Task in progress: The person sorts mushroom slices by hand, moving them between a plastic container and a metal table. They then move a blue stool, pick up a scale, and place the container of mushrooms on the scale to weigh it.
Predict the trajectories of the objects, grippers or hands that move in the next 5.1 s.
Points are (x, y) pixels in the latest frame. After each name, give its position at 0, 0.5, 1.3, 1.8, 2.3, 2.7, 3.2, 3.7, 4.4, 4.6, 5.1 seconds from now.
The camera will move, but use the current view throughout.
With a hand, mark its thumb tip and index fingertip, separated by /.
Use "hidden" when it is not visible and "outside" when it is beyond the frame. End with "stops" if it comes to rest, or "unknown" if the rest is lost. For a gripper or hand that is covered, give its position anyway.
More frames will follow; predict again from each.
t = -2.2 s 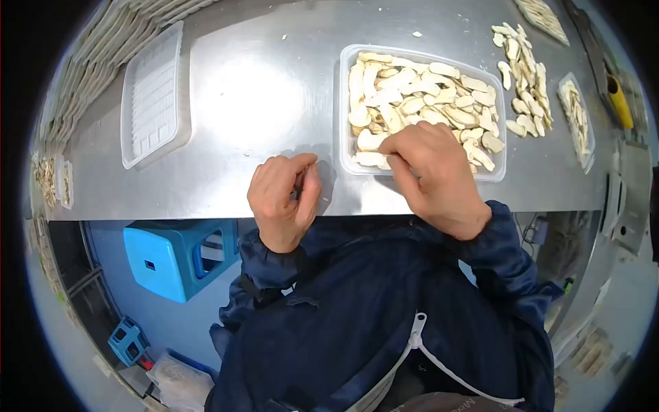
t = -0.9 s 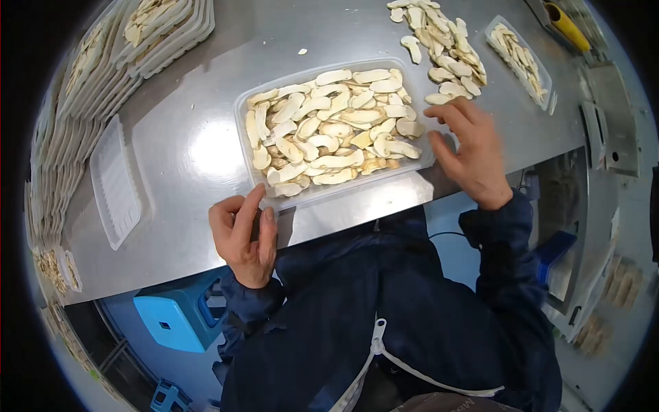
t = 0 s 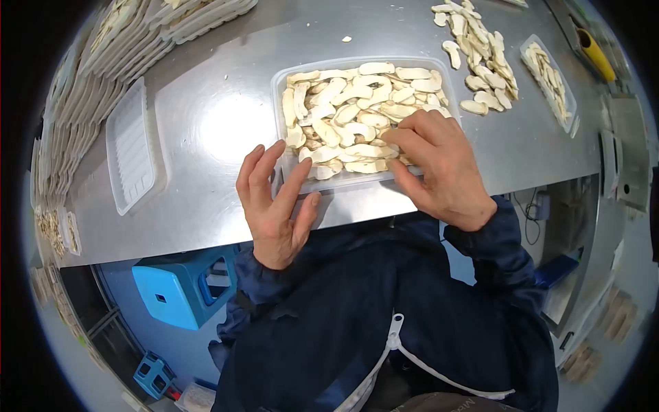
long narrow mushroom slice: (369, 151) (368, 151) (389, 146) (374, 148) (370, 146) (369, 147) (370, 146) (366, 146) (376, 146) (365, 139) (368, 143)
right hand: (401, 160)/(392, 141) (394, 160)/(395, 149) (414, 156)/(417, 144) (410, 152)/(413, 145) (400, 146)/(398, 137) (404, 164)/(406, 147) (386, 159)/(393, 147) (389, 142)/(393, 136) (384, 129)/(388, 127) (386, 138)/(389, 136) (387, 141)/(390, 141)

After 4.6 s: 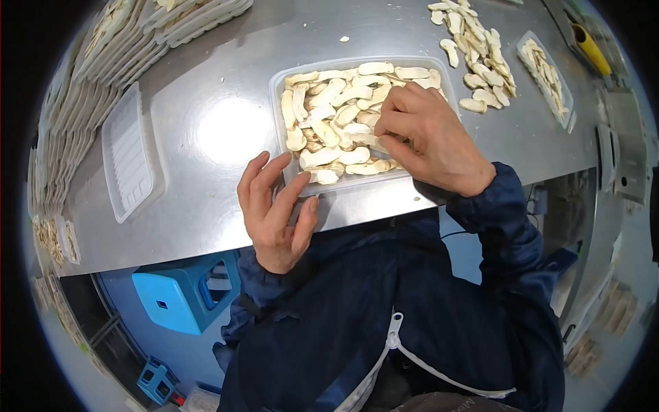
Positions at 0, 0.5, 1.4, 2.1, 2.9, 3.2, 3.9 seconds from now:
left hand: (305, 198)/(304, 176) (305, 200)/(304, 175) (360, 207)/(366, 179) (361, 204)/(364, 172) stops
right hand: (388, 139)/(390, 137) (389, 141)/(392, 141) (426, 179)/(418, 170) (442, 166)/(439, 159) (424, 173)/(428, 167) stops

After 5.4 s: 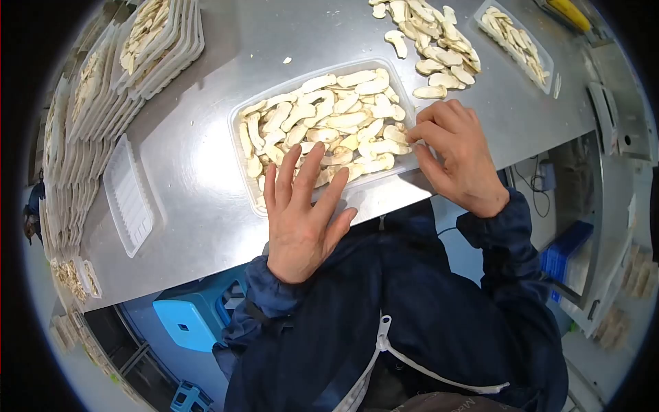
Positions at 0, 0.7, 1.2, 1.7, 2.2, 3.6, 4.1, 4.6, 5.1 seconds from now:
left hand: (347, 212)/(343, 173) (348, 218)/(344, 176) (353, 216)/(352, 173) (308, 206)/(284, 157) (261, 210)/(234, 180) (269, 212)/(245, 180) (253, 215)/(230, 185) (256, 214)/(232, 185) (274, 217)/(231, 173)
right hand: (426, 149)/(415, 138) (420, 154)/(411, 146) (410, 170)/(397, 158) (429, 110)/(417, 98) (375, 100)/(366, 93) (356, 98)/(349, 93) (418, 126)/(420, 122) (415, 127)/(413, 121) (437, 139)/(427, 107)

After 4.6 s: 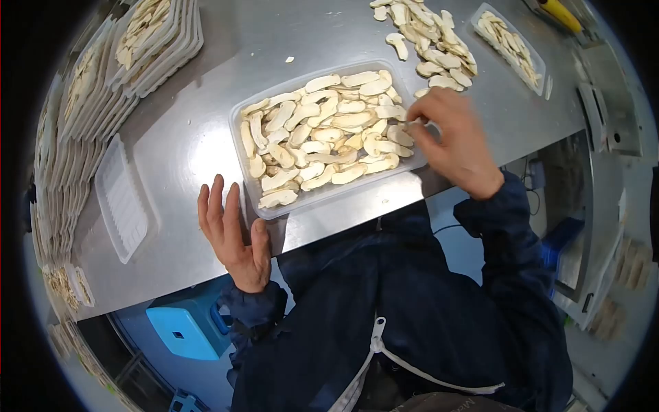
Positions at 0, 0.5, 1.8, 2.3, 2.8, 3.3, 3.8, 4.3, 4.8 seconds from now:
small thin mushroom slice: hidden hidden (295, 159) (297, 158) (286, 213) (332, 238) (403, 155) (422, 141) (381, 148)
left hand: (259, 216)/(234, 185) (279, 218)/(234, 172) (268, 167)/(286, 147) (279, 170)/(288, 157) (284, 221)/(286, 206) (332, 244)/(330, 229) (311, 187)/(318, 165) (323, 179)/(334, 155) (271, 202)/(275, 180)
right hand: (419, 127)/(418, 122) (441, 139)/(432, 108) (451, 130)/(449, 116) (451, 130)/(448, 116) (457, 144)/(453, 128) (356, 255)/(353, 239) (416, 162)/(419, 157) (436, 146)/(436, 142) (398, 162)/(402, 161)

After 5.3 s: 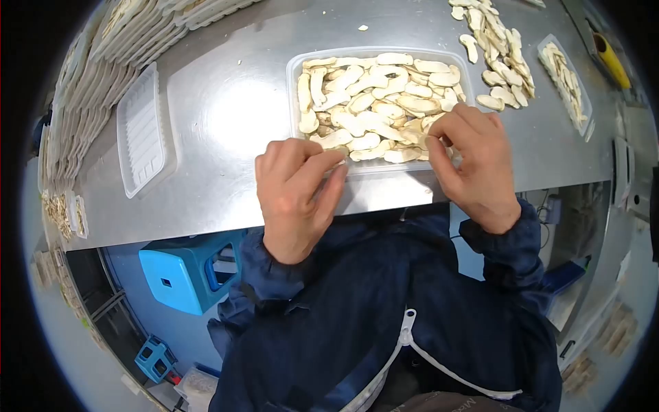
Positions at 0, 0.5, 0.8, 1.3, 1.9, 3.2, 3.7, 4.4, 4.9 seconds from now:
small thin mushroom slice: (417, 137) (443, 136) (444, 136) (440, 136) (441, 138) (464, 115) hidden hidden hidden
left hand: (336, 170)/(339, 154) (369, 156)/(369, 148) (368, 156)/(367, 148) (363, 156)/(363, 149) (356, 154)/(353, 147) (315, 153)/(328, 127) (302, 167)/(309, 140) (386, 181)/(397, 131) (394, 177)/(394, 104)
right hand: (437, 142)/(444, 141) (465, 144)/(472, 144) (466, 144)/(472, 145) (462, 142)/(470, 143) (463, 144)/(468, 144) (485, 121)/(489, 124) (431, 116)/(437, 119) (508, 144)/(511, 133) (511, 145)/(516, 135)

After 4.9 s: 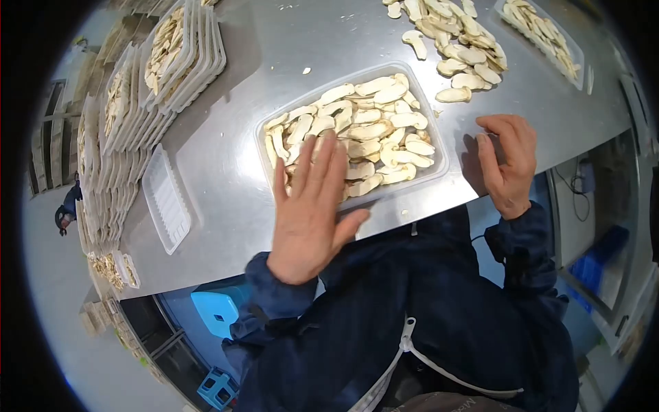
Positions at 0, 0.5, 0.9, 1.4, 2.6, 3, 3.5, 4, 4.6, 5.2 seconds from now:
left hand: (357, 209)/(333, 146) (259, 143)/(263, 131) (321, 134)/(320, 115) (322, 134)/(319, 118) (272, 125)/(272, 109) (295, 200)/(261, 153) (293, 177)/(261, 132) (288, 171)/(263, 128) (298, 170)/(270, 127) unknown
right hand: (482, 138)/(483, 124) (494, 137)/(492, 124) (493, 136)/(490, 124) (493, 137)/(491, 125) (492, 137)/(490, 123) (494, 138)/(494, 106) (477, 137)/(478, 102) (477, 137)/(477, 105) (478, 138)/(477, 107) (475, 141)/(478, 101)

